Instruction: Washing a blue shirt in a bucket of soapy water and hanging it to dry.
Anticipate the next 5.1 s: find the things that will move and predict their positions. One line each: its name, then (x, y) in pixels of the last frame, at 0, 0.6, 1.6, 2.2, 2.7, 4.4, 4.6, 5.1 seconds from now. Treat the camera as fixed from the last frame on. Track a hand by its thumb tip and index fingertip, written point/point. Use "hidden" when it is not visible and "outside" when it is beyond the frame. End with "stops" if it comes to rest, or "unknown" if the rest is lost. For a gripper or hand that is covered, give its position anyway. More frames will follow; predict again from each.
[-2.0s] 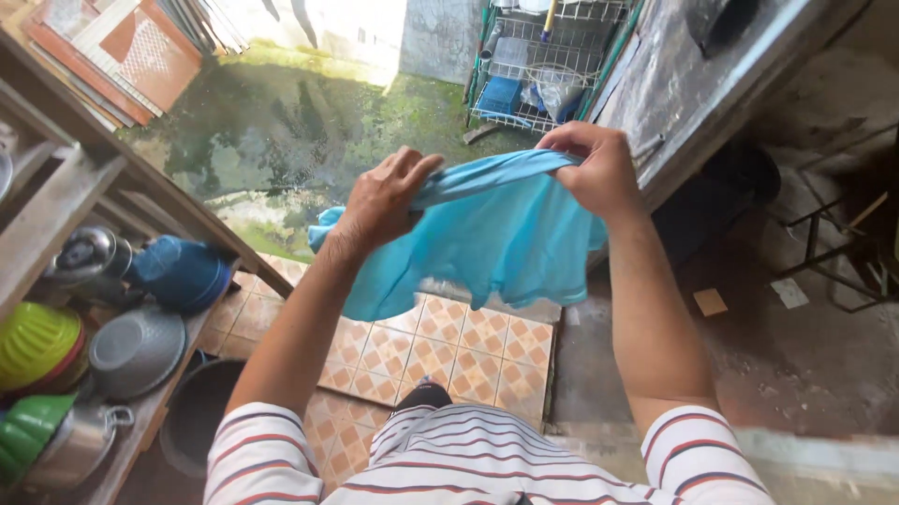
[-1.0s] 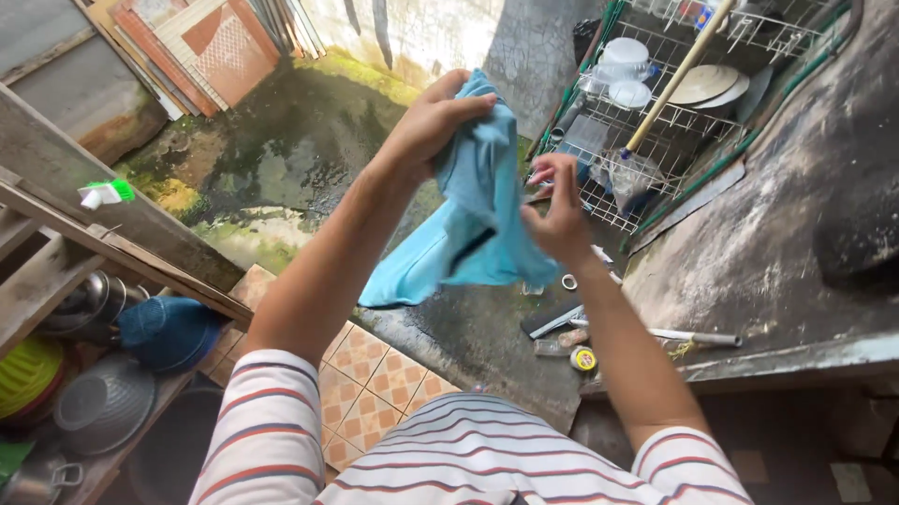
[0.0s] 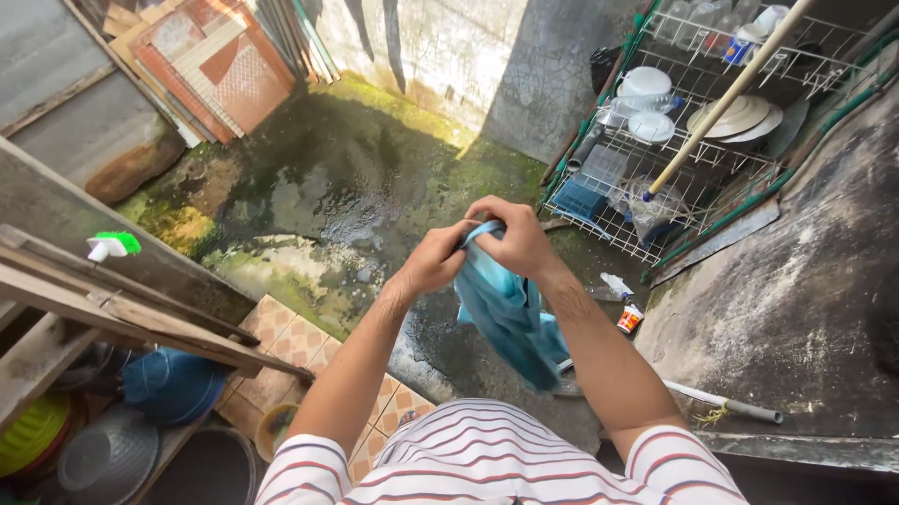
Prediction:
light blue T-shirt: (508, 309) (431, 275) (389, 244) (403, 187) (463, 112) (461, 57) (466, 64) (477, 75)
left hand: (464, 249)/(480, 223) (423, 228)/(425, 232) (342, 177)/(362, 173) (386, 107)/(409, 94) (475, 40)/(503, 26) outside outside (500, 9)/(520, 7)
right hand: (479, 231)/(474, 215) (508, 268)/(504, 265) (494, 206)/(477, 188) (502, 160)/(480, 140) (569, 41)/(563, 25) outside outside outside

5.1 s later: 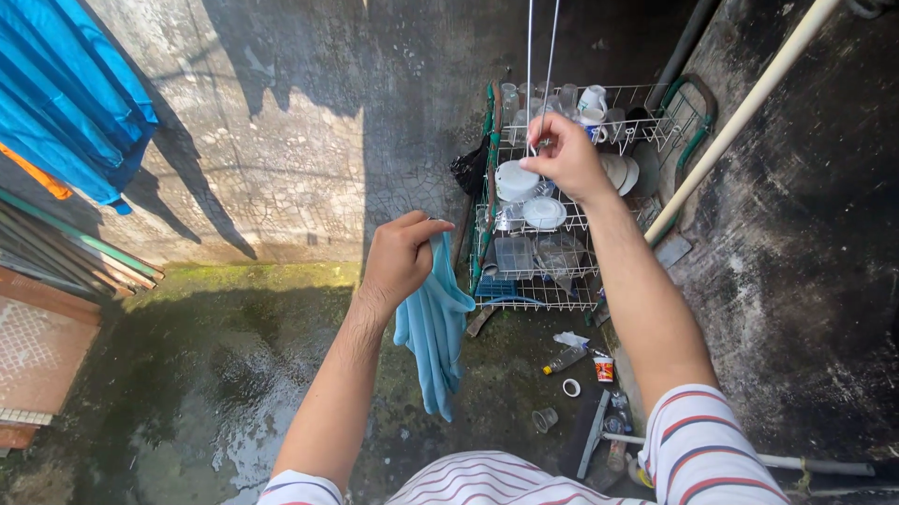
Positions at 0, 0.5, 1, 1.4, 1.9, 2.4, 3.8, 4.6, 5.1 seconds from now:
light blue T-shirt: (435, 323) (420, 301) (407, 280) (404, 285) (428, 292) (470, 317) (421, 333) (273, 366) (144, 329)
metal wire clothes hanger: (541, 70) (477, 170) (488, 177) (474, 186) (455, 251) (450, 252) (416, 244) (204, 251) (111, 204)
left hand: (423, 237)/(447, 228) (407, 224)/(433, 214) (383, 188)/(415, 170) (380, 192)/(412, 174) (323, 221)/(344, 215) (401, 264)/(395, 254) (349, 282)/(341, 287) (182, 432)/(101, 436) (90, 427)/(33, 426)
right hand: (518, 168)/(531, 146) (518, 186)/(505, 185) (537, 172)/(516, 169) (514, 191)/(493, 190) (484, 249)/(475, 249) (474, 249)/(470, 251) (484, 238)/(490, 232) (298, 216)/(306, 213) (201, 181)/(202, 177)

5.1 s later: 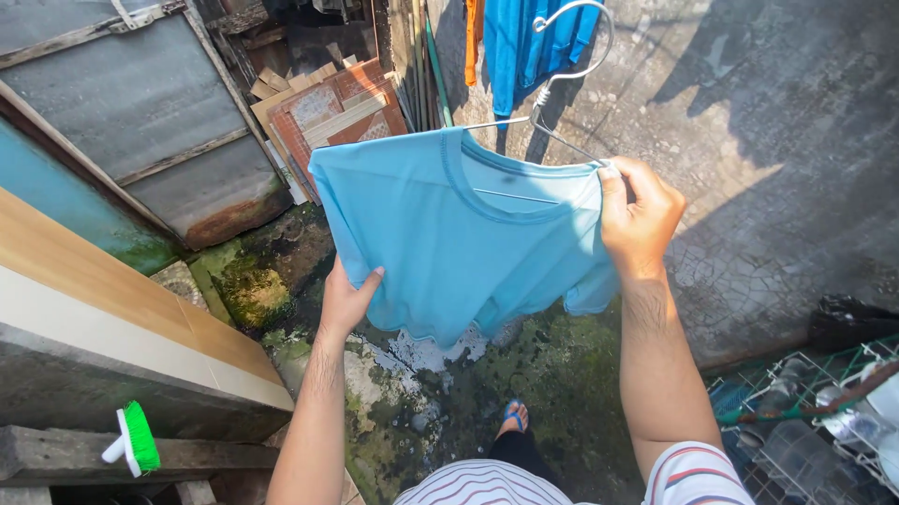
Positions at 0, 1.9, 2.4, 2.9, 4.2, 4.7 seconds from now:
light blue T-shirt: (457, 238) outside outside outside outside outside
left hand: (379, 270)/(359, 241) outside outside outside outside outside

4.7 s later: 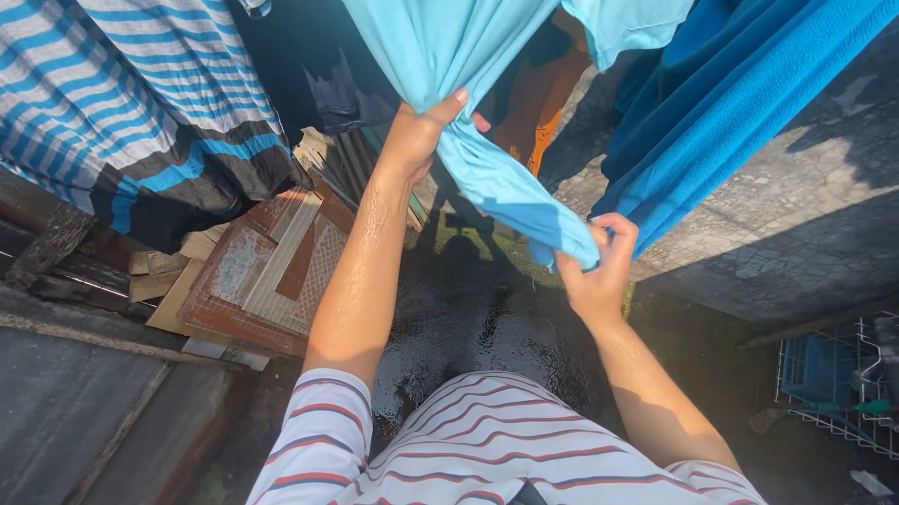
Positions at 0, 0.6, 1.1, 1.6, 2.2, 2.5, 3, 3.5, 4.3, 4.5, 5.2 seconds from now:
light blue T-shirt: (471, 77) (472, 53) (491, 41) (508, 54) (490, 40) (484, 48) (482, 26) (476, 41) (486, 51) (450, 79) (453, 123)
left hand: (470, 98)/(474, 90) (496, 129)/(495, 102) (516, 126)/(477, 82) (523, 147)/(517, 131) (500, 106)/(478, 81) (522, 146)/(515, 135) (535, 124)/(498, 80) (506, 109)/(495, 82) (507, 131)/(468, 78) (444, 127)/(421, 102) (359, 171)/(352, 167)
right hand: (557, 249)/(592, 222) (485, 133)/(506, 77) (480, 73)/(531, 28) (507, 90)/outside (478, 69)/(522, 24) (495, 89)/(481, 6) (484, 70)/(498, 9) (483, 70)/(502, 10) (519, 84)/(540, 39) (536, 116)/(535, 93) (549, 142)/(551, 150)

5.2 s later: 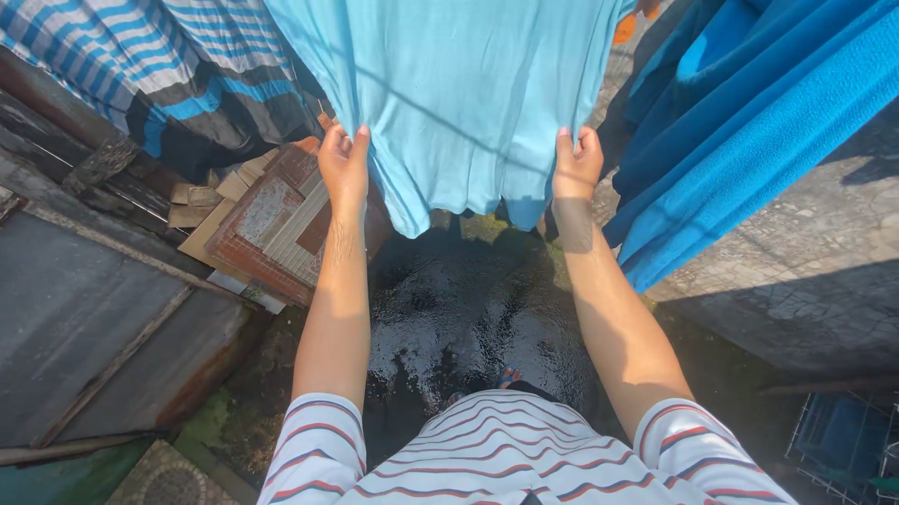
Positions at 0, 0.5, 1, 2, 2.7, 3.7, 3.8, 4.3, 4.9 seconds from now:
light blue T-shirt: (464, 98) (494, 77) (494, 77) hidden hidden hidden hidden hidden hidden
left hand: (367, 132)/(363, 128) (445, 164)/(403, 116) (812, 287)/(810, 184) outside outside unknown
right hand: (560, 132)/(561, 141) (570, 185)/(622, 138) outside outside outside unknown

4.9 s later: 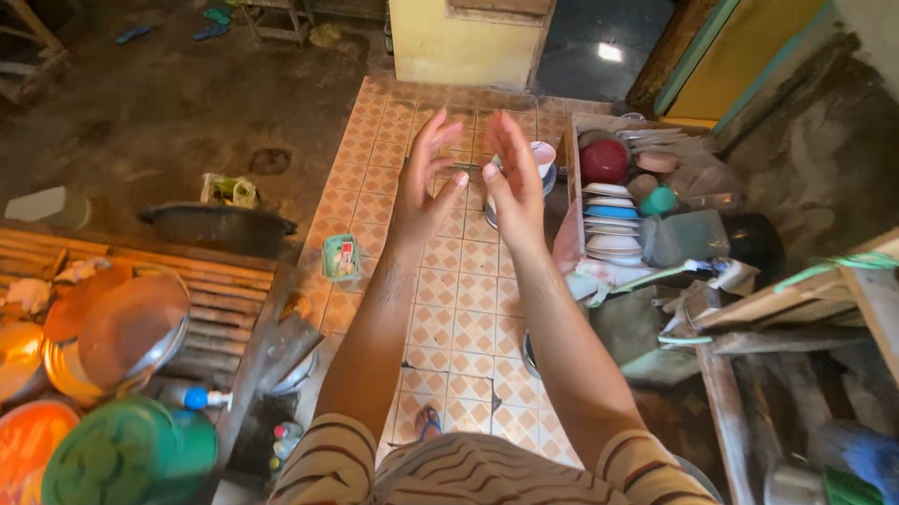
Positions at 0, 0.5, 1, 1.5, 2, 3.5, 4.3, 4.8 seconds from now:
left hand: (466, 177)/(441, 114) (476, 34)/outside outside outside outside outside outside outside
right hand: (488, 171)/(507, 120) (500, 36)/outside outside outside outside outside outside outside

